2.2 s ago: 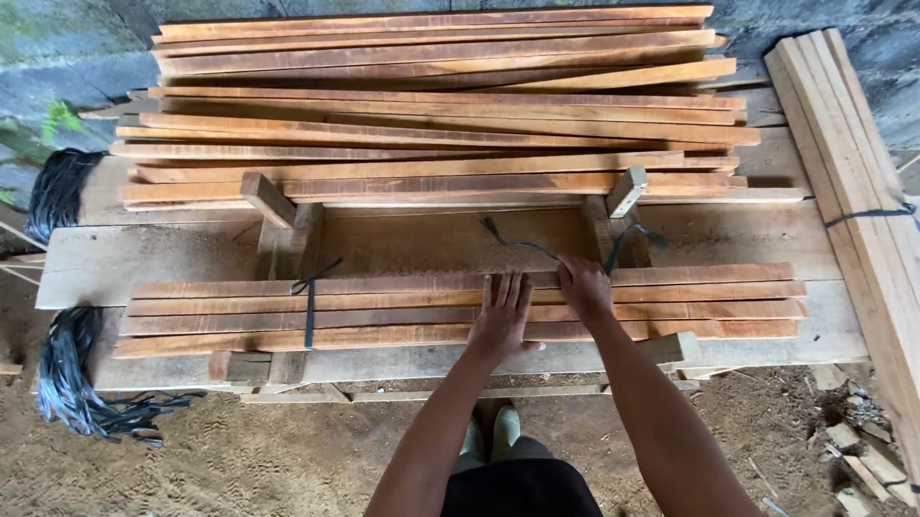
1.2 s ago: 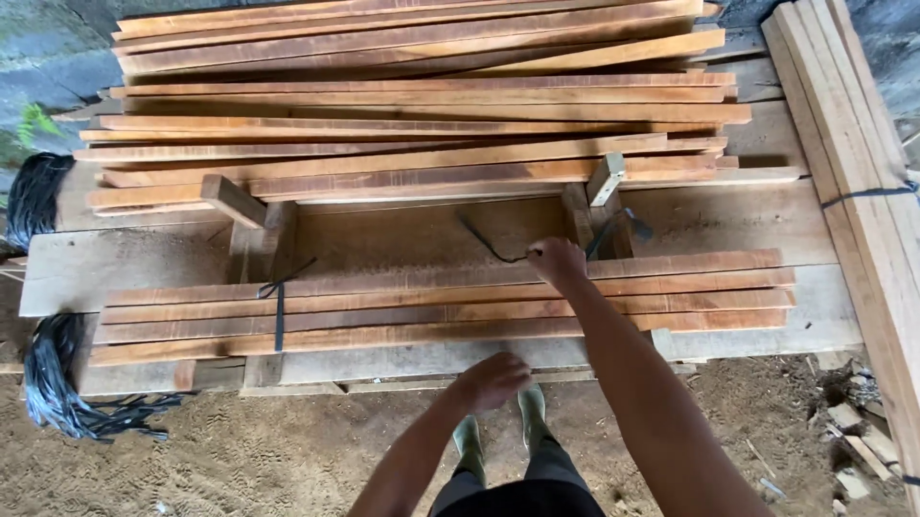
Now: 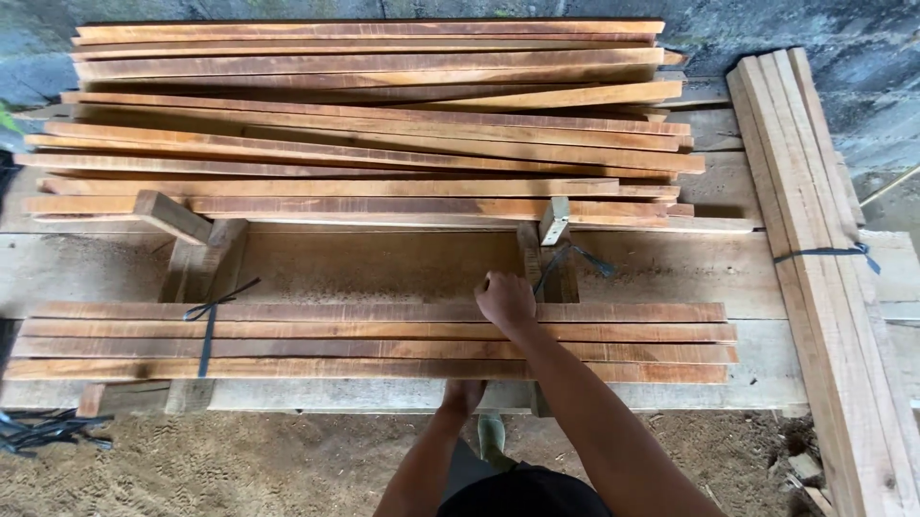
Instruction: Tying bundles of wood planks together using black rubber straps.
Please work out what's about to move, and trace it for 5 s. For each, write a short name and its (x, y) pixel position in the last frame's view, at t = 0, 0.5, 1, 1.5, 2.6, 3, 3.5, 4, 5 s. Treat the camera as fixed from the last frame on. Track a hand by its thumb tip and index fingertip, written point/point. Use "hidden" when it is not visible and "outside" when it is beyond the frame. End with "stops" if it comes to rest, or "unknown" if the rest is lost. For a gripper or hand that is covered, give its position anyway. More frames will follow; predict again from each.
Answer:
black rubber strap: (540, 281) (540, 303) (501, 319) (505, 318) (481, 368) (482, 367) (480, 364) (479, 367) (533, 314)
left hand: (493, 363)/(493, 356) (484, 406)/(487, 387) (478, 390)/(492, 383) (469, 398)/(491, 377) (461, 401)/(474, 380) (466, 402)/(478, 379) (466, 396)/(478, 374) (463, 395)/(477, 374) (501, 391)/(501, 387)
right hand: (488, 285)/(492, 293) (496, 297)/(498, 299) (504, 354)/(509, 321) (509, 345)/(510, 320) (512, 349)/(512, 323) (512, 349)/(512, 321) (511, 349)/(513, 321) (512, 350)/(513, 322) (534, 292)/(512, 284)

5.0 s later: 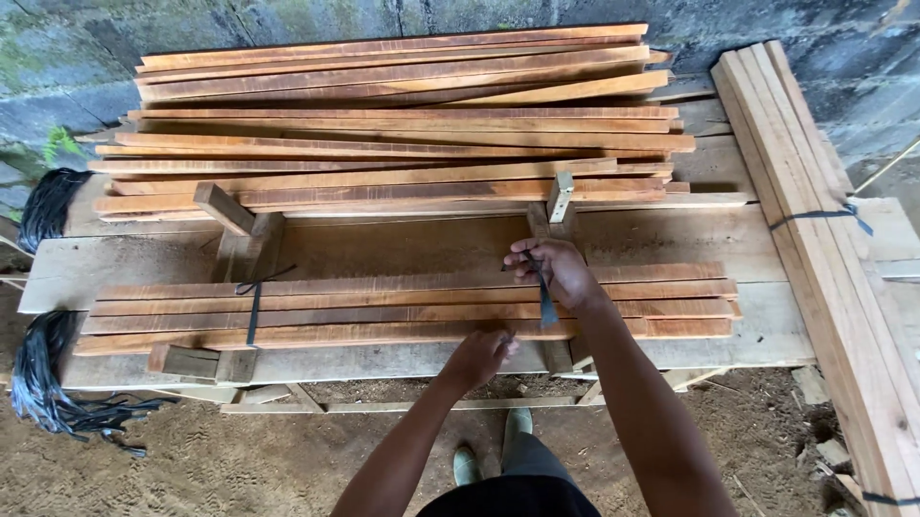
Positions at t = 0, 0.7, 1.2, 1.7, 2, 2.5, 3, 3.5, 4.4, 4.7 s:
black rubber strap: (535, 273) (523, 308) (521, 301) (524, 297) (522, 298) (520, 297) (522, 295) (521, 297) (516, 306) (511, 308)
left hand: (509, 347)/(509, 347) (522, 279)/(526, 284) (522, 273)/(526, 262) (527, 269)/(524, 281) (523, 266)/(521, 273) (520, 268)/(515, 270) (523, 264)/(516, 262) (520, 265)/(515, 265) (521, 275)/(517, 290) (519, 271)/(515, 281)
right hand: (534, 250)/(515, 246) (541, 236)/(548, 263) (542, 239)/(534, 246) (559, 231)/(547, 237) (552, 232)/(539, 236) (554, 237)/(543, 252) (541, 243)/(539, 241) (531, 253)/(531, 249) (532, 255)/(537, 271) (527, 265)/(527, 270)

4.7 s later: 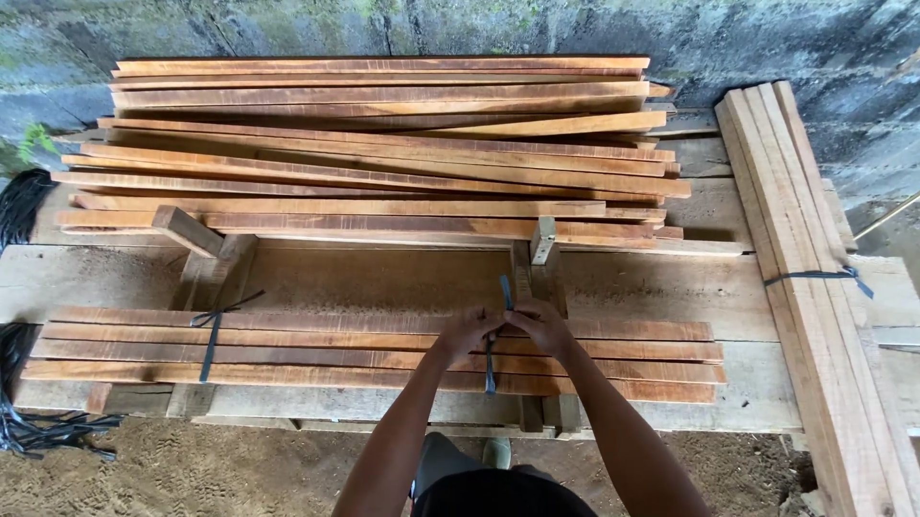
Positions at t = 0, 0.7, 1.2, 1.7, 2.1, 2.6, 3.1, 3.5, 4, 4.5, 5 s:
black rubber strap: (489, 356) (498, 342) (502, 346) (503, 344) (506, 351) (509, 356) (513, 357) (518, 349) (513, 351) stops
left hand: (500, 317)/(495, 326) (504, 298)/(500, 309) (487, 300)/(494, 300) (505, 291)/(495, 317) (502, 316)/(506, 308) (504, 320)/(500, 326) (506, 316)/(498, 324) (514, 310)/(509, 320) (495, 318)/(499, 327) (493, 315)/(508, 328) (500, 333)/(510, 342)
right hand: (508, 313)/(509, 316) (512, 299)/(504, 301) (523, 284)/(521, 290) (514, 297)/(514, 290) (514, 299)/(514, 304) (508, 306)/(506, 308) (521, 296)/(522, 306) (530, 281)/(529, 294) (514, 281)/(515, 301) (505, 271)/(509, 286) (499, 266)/(504, 288)

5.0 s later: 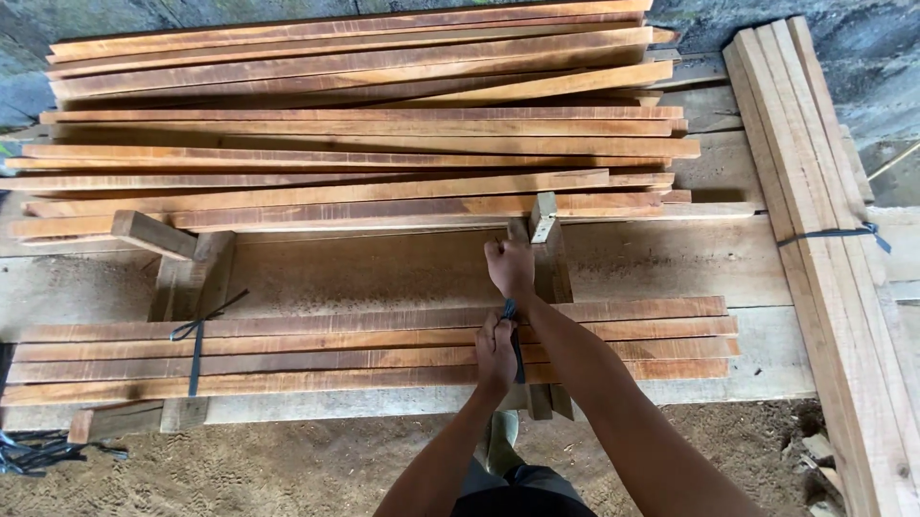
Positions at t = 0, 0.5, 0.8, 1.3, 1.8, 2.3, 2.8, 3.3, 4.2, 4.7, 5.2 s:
black rubber strap: (516, 339) (517, 344) (516, 351) stops
left hand: (503, 317)/(515, 326) (506, 326)/(515, 338) (505, 324)/(516, 337) (496, 330)/(508, 336) (493, 321)/(502, 339) (498, 324)/(502, 340) (501, 329)/(507, 344) (501, 333)/(511, 339) (495, 331)/(509, 328) (500, 330)/(504, 324) (503, 330)/(510, 347)
right hand: (497, 242)/(504, 266) (477, 267)/(489, 283) (474, 278)/(486, 289) (480, 255)/(494, 275) (463, 272)/(480, 287) (466, 273)/(483, 291) (470, 271)/(486, 289) (467, 273)/(480, 286) (468, 270)/(483, 288) stops

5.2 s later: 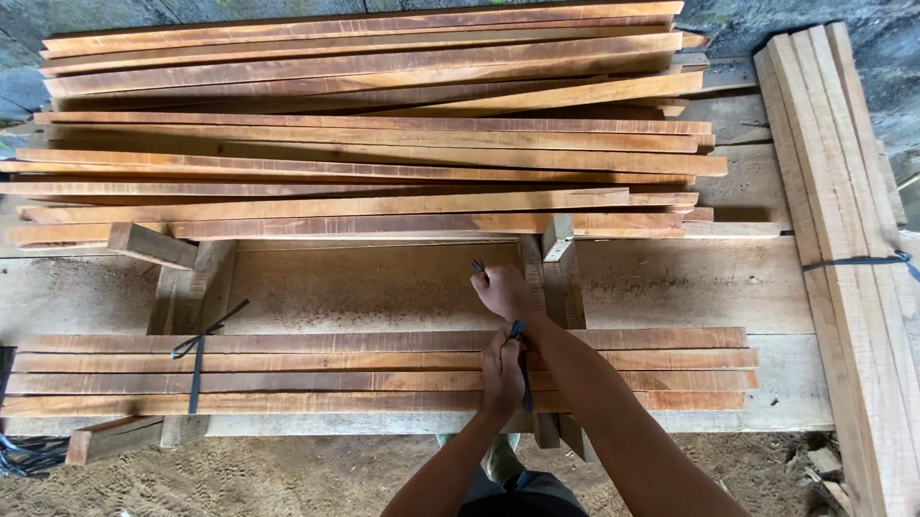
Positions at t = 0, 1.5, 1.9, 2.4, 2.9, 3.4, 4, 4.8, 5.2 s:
left hand: (511, 338)/(518, 356) (502, 292)/(509, 307) (502, 288)/(510, 302) (524, 315)/(519, 336) (519, 302)/(520, 325) (533, 311)/(524, 310) (540, 317)/(532, 309) (532, 311)/(528, 314) (529, 323)/(528, 311)
right hand: (481, 274)/(495, 292) (546, 318)/(547, 327) (538, 334)/(533, 325) (533, 337)/(522, 319) (553, 321)/(540, 340) (565, 303)/(559, 316) (552, 272)/(557, 250) (532, 327)/(534, 319) (535, 326)/(529, 318)

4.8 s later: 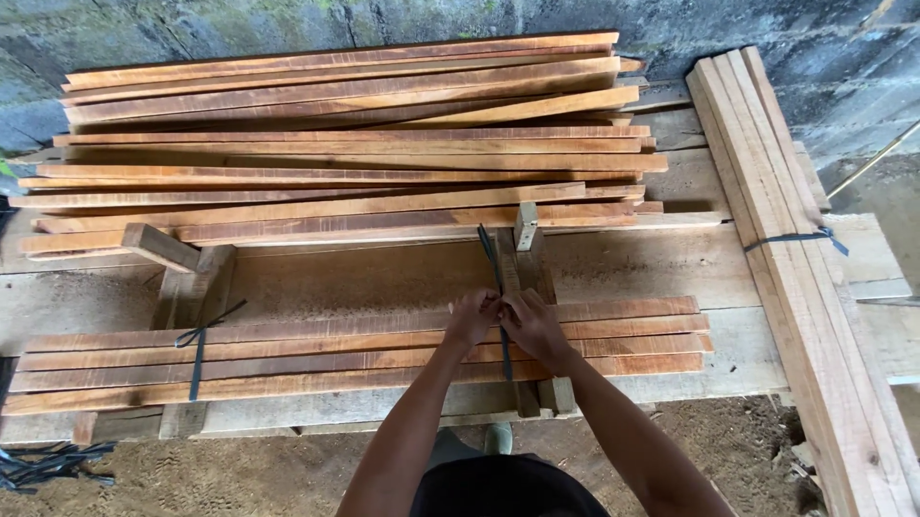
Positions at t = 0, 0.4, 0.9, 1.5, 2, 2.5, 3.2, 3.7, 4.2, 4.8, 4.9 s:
left hand: (503, 299)/(500, 304) (500, 309)/(500, 299) (492, 309)/(489, 306) (486, 305)/(484, 309) (489, 305)/(488, 299) (504, 313)/(492, 304) (494, 307)/(490, 306) (492, 313)/(489, 308) (494, 302)/(495, 308) (491, 315)/(491, 330) (488, 317)/(489, 332)
right hand: (501, 310)/(503, 302) (503, 307)/(497, 299) (501, 308)/(494, 298) (500, 304)/(497, 297) (494, 298)/(517, 307) (494, 295)/(507, 308) (498, 294)/(503, 306) (501, 295)/(499, 294) (502, 287)/(504, 286) (480, 271)/(499, 281) (478, 277)/(494, 286)

